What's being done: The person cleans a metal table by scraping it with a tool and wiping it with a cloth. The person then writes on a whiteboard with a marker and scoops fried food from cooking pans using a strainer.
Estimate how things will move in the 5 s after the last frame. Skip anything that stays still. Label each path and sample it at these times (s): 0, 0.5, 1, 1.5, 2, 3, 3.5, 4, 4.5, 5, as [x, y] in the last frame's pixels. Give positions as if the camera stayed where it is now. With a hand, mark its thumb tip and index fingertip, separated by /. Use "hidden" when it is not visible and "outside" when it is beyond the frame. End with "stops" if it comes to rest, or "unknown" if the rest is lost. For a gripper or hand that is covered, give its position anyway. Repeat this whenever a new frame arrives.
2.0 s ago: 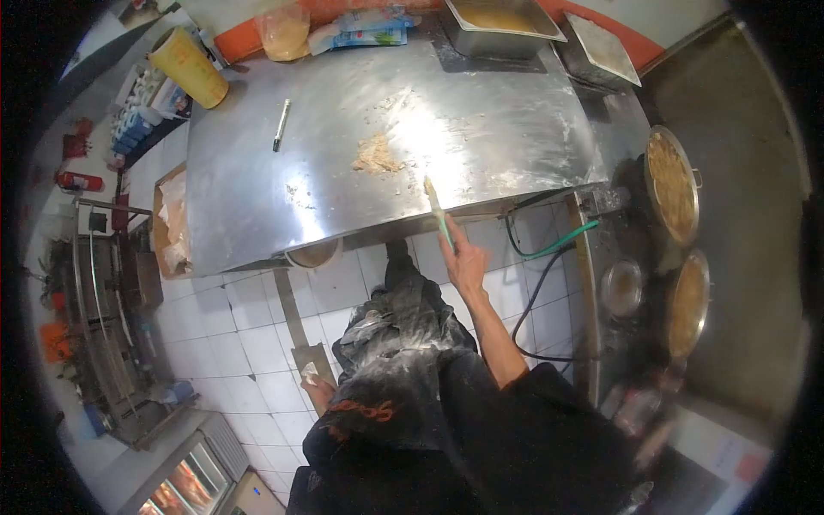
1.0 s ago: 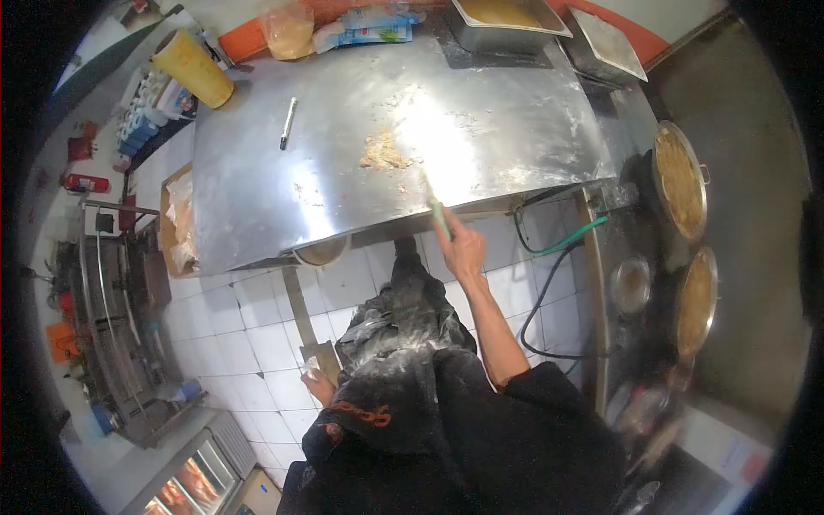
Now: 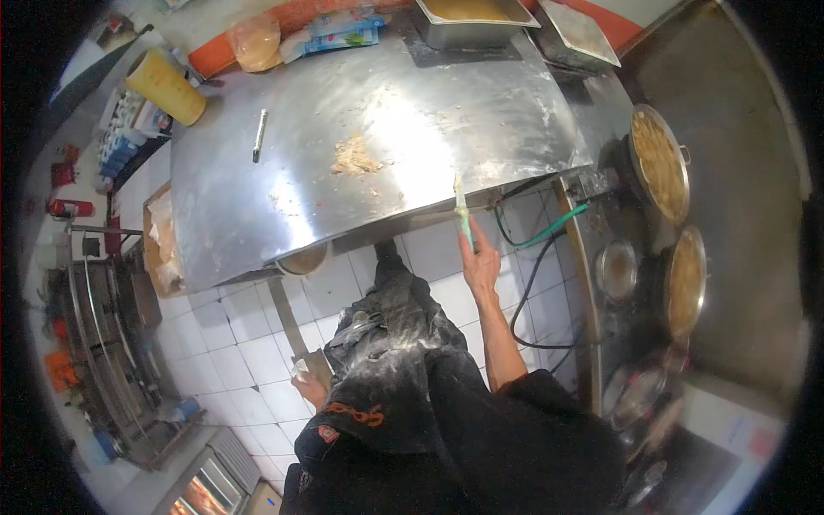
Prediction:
green-handled knife: [462, 210] [523, 196] [502, 204] [494, 209] [517, 204] [528, 185] [536, 155] [433, 151] [387, 130] [263, 170]
crumpled white tissue: [299, 368] [304, 367] [301, 366] [302, 365] [303, 365] [303, 365] [301, 367] [305, 372] [321, 393] [250, 378]
left hand: [302, 371]/[297, 372] [303, 370]/[298, 372] [301, 367]/[296, 369] [303, 367]/[298, 370] [304, 365]/[298, 369] [302, 360]/[296, 364] [302, 365]/[296, 368] [307, 371]/[302, 375] [319, 389]/[312, 395] [243, 386]/[243, 375]
right hand: [455, 241]/[465, 224] [509, 215]/[521, 202] [494, 219]/[504, 202] [505, 231]/[513, 215] [506, 226]/[516, 210] [524, 197]/[535, 187] [529, 168]/[540, 160] [450, 175]/[453, 155] [397, 148]/[406, 131] [278, 179]/[287, 173]

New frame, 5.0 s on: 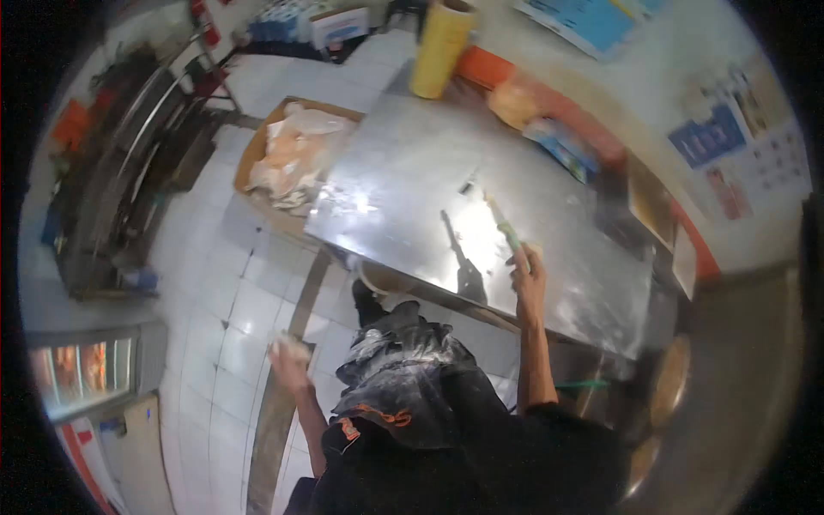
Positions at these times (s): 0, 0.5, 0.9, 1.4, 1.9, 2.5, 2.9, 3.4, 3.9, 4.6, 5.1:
green-handled knife: [506, 228] [309, 153] [296, 144] [247, 135] [196, 103] [80, 132] [53, 144] hidden hidden hidden hidden
crumpled white tissue: [291, 346] [294, 162] [302, 154] [301, 152] hidden hidden hidden hidden hidden hidden hidden
brownish-grey rag: hidden hidden hidden hidden hidden hidden hidden hidden hidden [89, 277] [102, 294]
left hand: [279, 349]/[283, 337] [281, 153]/[300, 146] [300, 140]/[306, 145] [309, 141]/[314, 150] [186, 225]/[186, 224] [158, 280]/[161, 280] [136, 258]/[140, 259] [94, 244]/[100, 250] [164, 145]/[172, 142] [171, 197]/[179, 198] [168, 228]/[177, 224]
right hand: [521, 251]/[517, 246] [316, 162]/[321, 149] [296, 145]/[306, 140] [240, 138]/[258, 141] [194, 100]/[206, 100] [84, 125]/[85, 124] [55, 140]/[56, 137] [48, 169]/[47, 167] [48, 177]/[45, 177] [95, 271]/[87, 278] [94, 293]/[92, 298]

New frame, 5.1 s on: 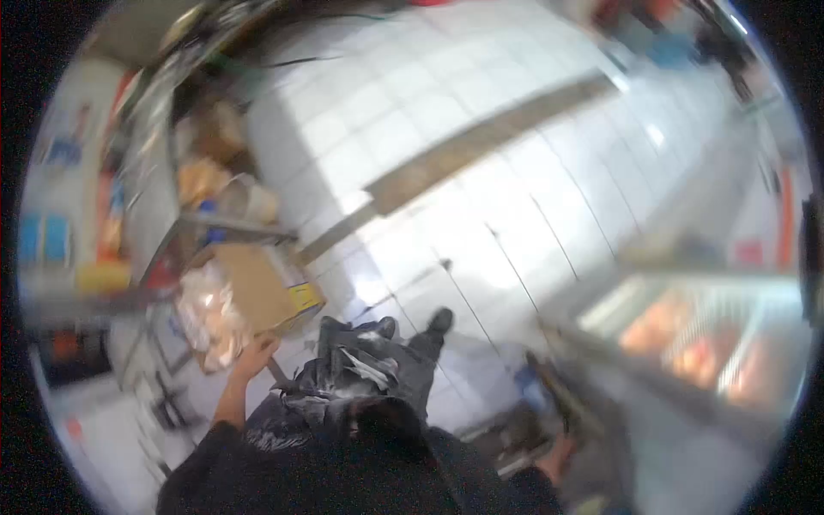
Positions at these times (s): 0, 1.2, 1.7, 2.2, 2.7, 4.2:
brownish-grey rag: [556, 402] [185, 115] [137, 118] [144, 81] [126, 137] [166, 289]
left hand: [278, 346]/[276, 343] [188, 121]/[183, 115] [140, 120]/[130, 118] [131, 175]/[125, 186] [128, 153]/[124, 164] [326, 137]/[337, 132]
right hand: [568, 414]/[581, 409] [176, 104]/[180, 101] [134, 112]/[139, 117] [140, 89]/[141, 86] [128, 137]/[125, 144] [148, 300]/[148, 318]

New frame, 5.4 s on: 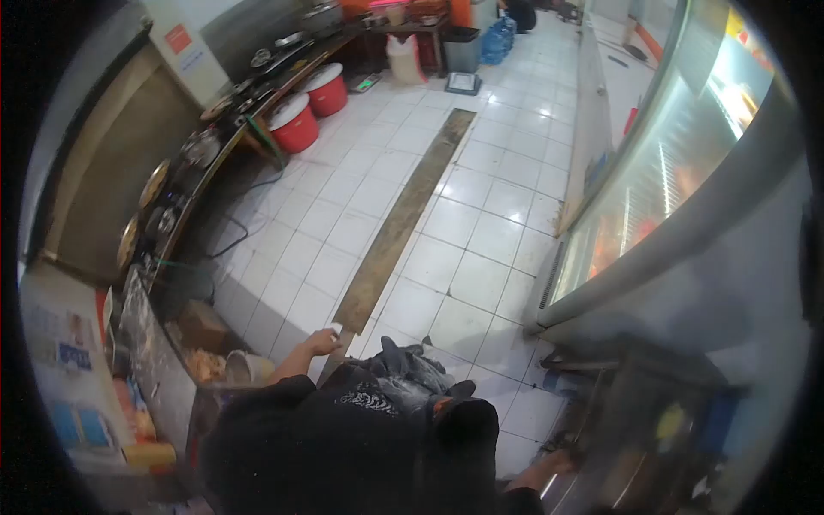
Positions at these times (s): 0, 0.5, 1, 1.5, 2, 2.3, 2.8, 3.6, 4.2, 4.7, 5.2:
yellow and dark grey cloth: hidden hidden hidden [299, 64] [299, 64] [299, 64] [299, 64] [283, 76] [226, 112] [174, 175] [140, 248]
left hand: [343, 345]/[336, 338] [342, 397]/[337, 398] [342, 355]/[339, 357] [326, 176]/[326, 181] [306, 183]/[309, 186] [294, 156]/[294, 161] [292, 117]/[292, 120] [276, 89]/[278, 96] [223, 123]/[222, 127] [170, 182]/[172, 188] [142, 225]/[142, 231]
right hand: [575, 448]/[573, 460] [551, 391]/[561, 395] [442, 307]/[450, 305] [417, 200]/[427, 199] [377, 102]/[378, 96] [335, 81]/[340, 76] [300, 59]/[301, 54] [284, 73]/[286, 77] [220, 108]/[221, 117] [171, 183]/[169, 189] [145, 253]/[151, 259]

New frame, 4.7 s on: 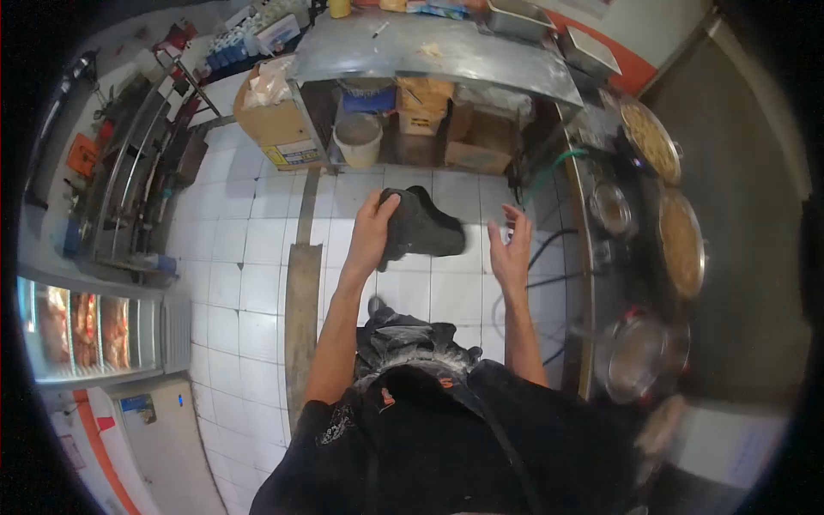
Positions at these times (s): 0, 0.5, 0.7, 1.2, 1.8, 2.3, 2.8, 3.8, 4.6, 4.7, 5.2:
white marker with black cap: [381, 28] [381, 28] [381, 28] [381, 28] [384, 26] [357, 57] [355, 47] [285, 84] [283, 97] [275, 95] [225, 114]
yellow and dark grey cloth: [420, 225] [454, 83] [527, 94] [525, 48] [473, 24] [473, 21] [430, 26] outside [445, 42] [427, 38] [285, 47]
left hand: [397, 200]/[399, 199] [473, 101]/[474, 101] [449, 47]/[449, 47] [389, 32]/[376, 28] [382, 27]/[374, 28] [358, 58]/[350, 67] [358, 49]/[349, 58] [283, 87]/[282, 97] [278, 101]/[277, 111] [270, 100]/[270, 109] [222, 119]/[224, 128]
right hand: [486, 223]/[499, 212] [455, 93]/[444, 101] [525, 85]/[520, 91] [509, 39]/[516, 44] [473, 23]/[473, 24] [458, 20]/[459, 15] [422, 21]/[419, 16] outside [445, 41]/[449, 35] [427, 39]/[427, 31] [289, 49]/[291, 38]

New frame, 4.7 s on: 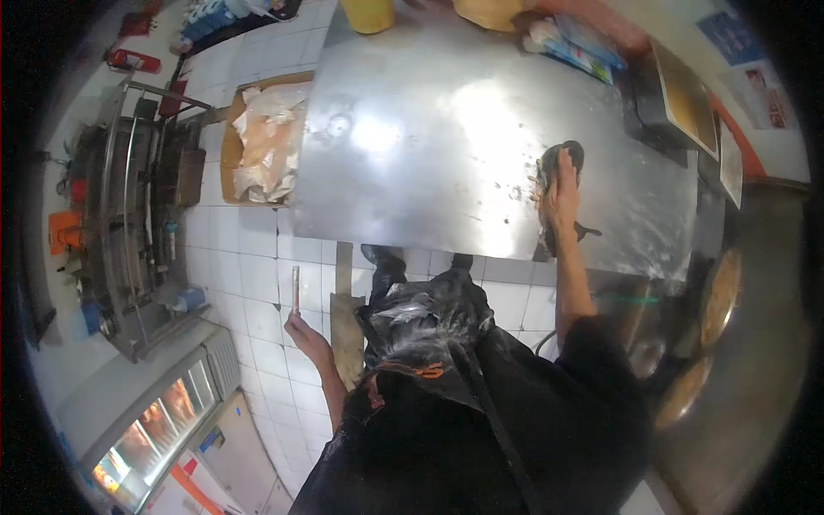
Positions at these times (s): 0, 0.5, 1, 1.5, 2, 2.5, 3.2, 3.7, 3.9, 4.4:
white marker with black cap: [295, 291] [222, 297] [212, 318] [216, 279] [213, 254] [211, 246] [204, 185] [320, 146] [466, 174] [675, 158]
yellow and dark grey cloth: [560, 183] [274, 147] [305, 90] [428, 96] [295, 63] [272, 128] [219, 196] [431, 315] [532, 324] [614, 328]
left hand: [294, 318]/[297, 314] [230, 321]/[236, 316] [222, 337]/[230, 332] [219, 305]/[228, 301] [218, 284]/[226, 283] [207, 262]/[214, 257] [200, 206]/[210, 204] [293, 176]/[303, 167] [450, 199]/[459, 182] [679, 186]/[672, 167]
right hand: [556, 175]/[561, 152] [280, 141]/[275, 112] [330, 81]/[344, 62] [424, 99]/[434, 80] [325, 68]/[332, 52] [271, 130]/[266, 119] [215, 200]/[217, 188] [451, 304]/[447, 279] [544, 331]/[546, 301] [633, 335]/[632, 313]

